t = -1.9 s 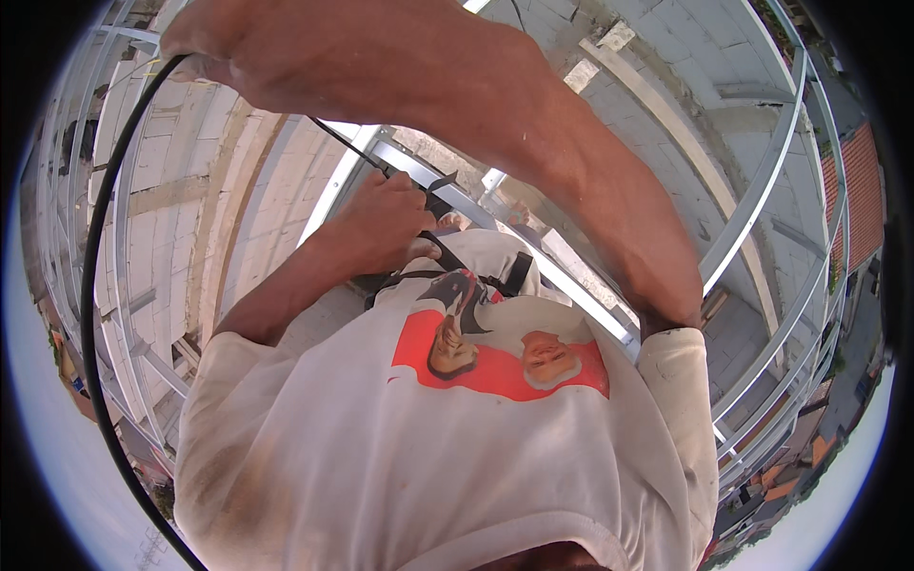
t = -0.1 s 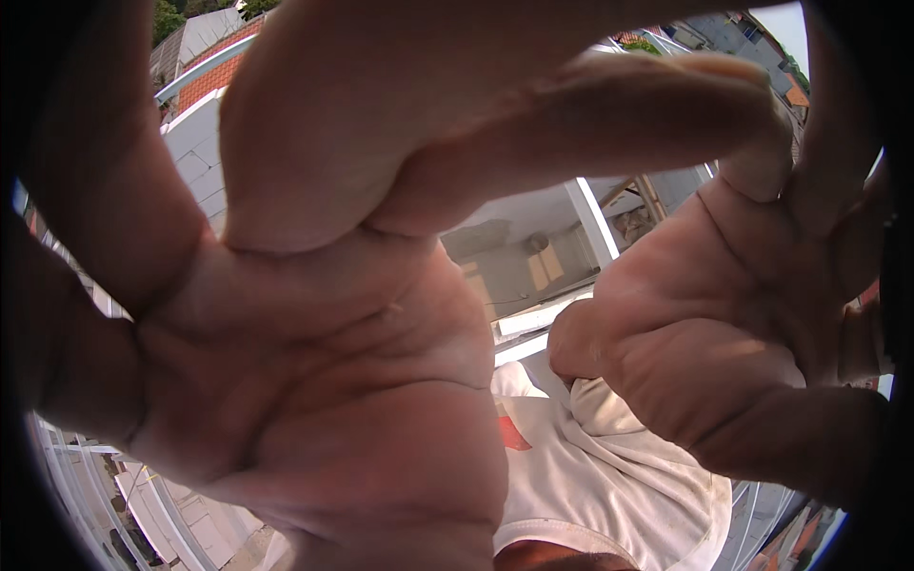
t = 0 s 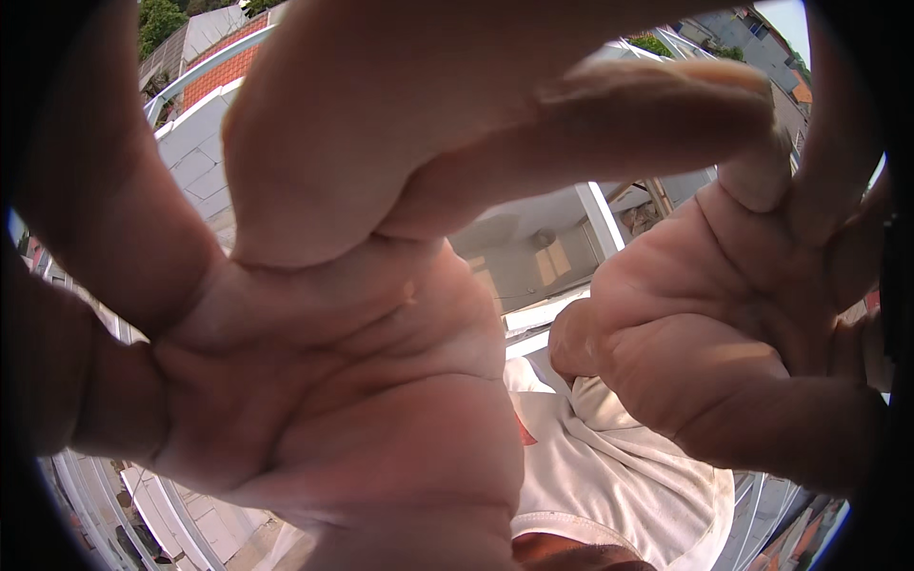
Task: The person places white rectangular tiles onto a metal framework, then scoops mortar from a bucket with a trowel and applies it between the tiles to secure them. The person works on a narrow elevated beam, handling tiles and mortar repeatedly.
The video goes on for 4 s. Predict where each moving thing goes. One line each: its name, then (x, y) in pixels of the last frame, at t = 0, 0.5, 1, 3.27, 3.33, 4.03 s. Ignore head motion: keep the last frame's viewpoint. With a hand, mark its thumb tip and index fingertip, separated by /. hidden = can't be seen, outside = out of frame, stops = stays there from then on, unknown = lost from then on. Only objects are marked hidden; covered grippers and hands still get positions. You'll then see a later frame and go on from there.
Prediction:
left hand: (530, 322)/(453, 191) (397, 234)/(360, 178) (311, 352)/(283, 342) (331, 343)/(313, 333) stops
right hand: (527, 150)/(583, 39) (468, 262)/(478, 216) (500, 373)/(521, 368) (498, 259)/(509, 259) (483, 260)/(495, 259) (584, 301)/(588, 295)

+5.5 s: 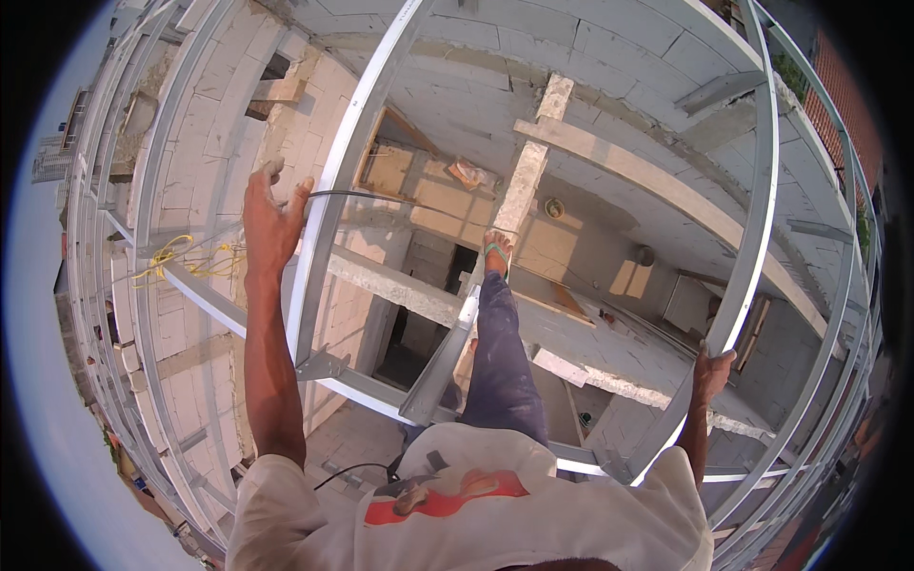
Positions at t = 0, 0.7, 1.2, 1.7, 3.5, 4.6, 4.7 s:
left hand: (317, 182)/(285, 162) (385, 116)/(386, 110) (387, 125)/(385, 114) (385, 133)/(374, 117) (345, 151)/(338, 146) (452, 114)/(430, 112) (508, 96)/(493, 89)
right hand: (703, 347)/(728, 355) (678, 257)/(710, 264) (654, 206)/(684, 215) (721, 245)/(743, 264) (735, 252)/(755, 271) (725, 253)/(736, 268) (724, 253)/(733, 268)

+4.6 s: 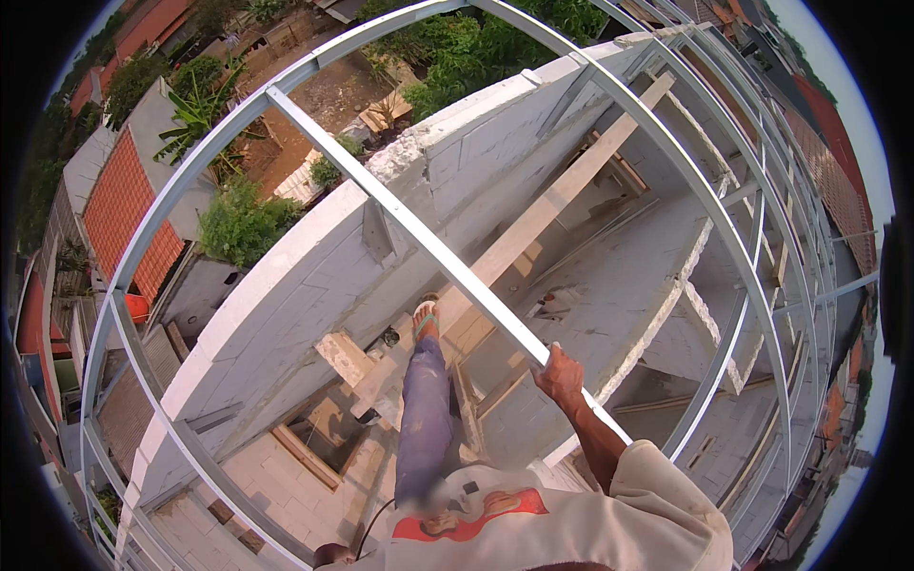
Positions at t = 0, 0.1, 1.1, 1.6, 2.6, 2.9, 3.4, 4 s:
left hand: (349, 530)/(342, 538) (346, 503)/(337, 505) (384, 217)/(339, 185) unknown
right hand: (532, 368)/(551, 356) (532, 371)/(550, 360) (532, 400)/(545, 388) (474, 341)/(489, 331) (464, 259)/(460, 255) (560, 168)/(565, 168) (662, 174)/(662, 168) (658, 167)/(657, 163)

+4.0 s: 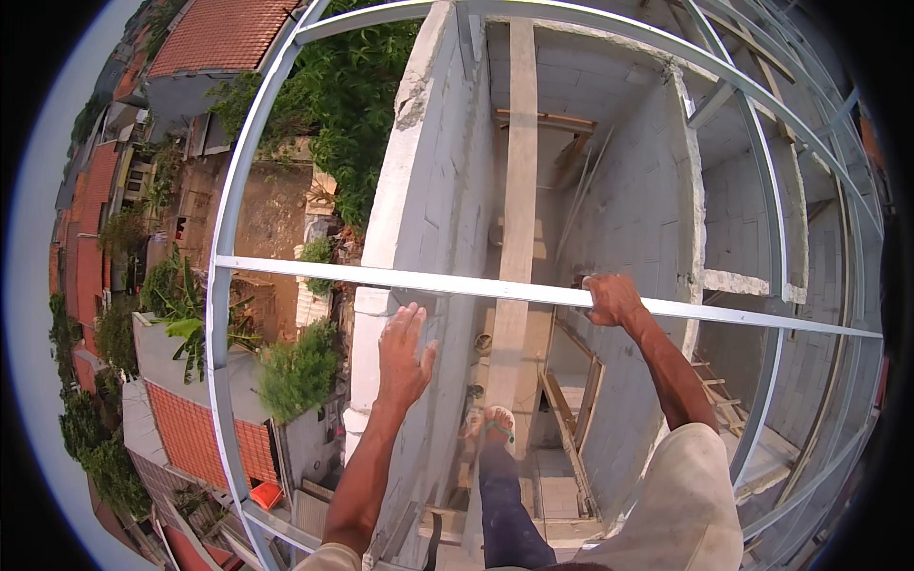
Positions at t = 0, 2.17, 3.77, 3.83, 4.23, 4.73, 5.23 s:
left hand: (438, 358)/(423, 322) (465, 313)/(434, 287) (437, 99)/(397, 77) (436, 91)/(395, 70) (437, 96)/(408, 83) (437, 94)/(410, 82) (439, 94)/(400, 77)
right hand: (596, 307)/(592, 295) (642, 271)/(647, 255) (461, 94)/(459, 114) (454, 90)/(453, 109) (449, 93)/(443, 110) (447, 88)/(441, 107) (477, 61)/(493, 74)

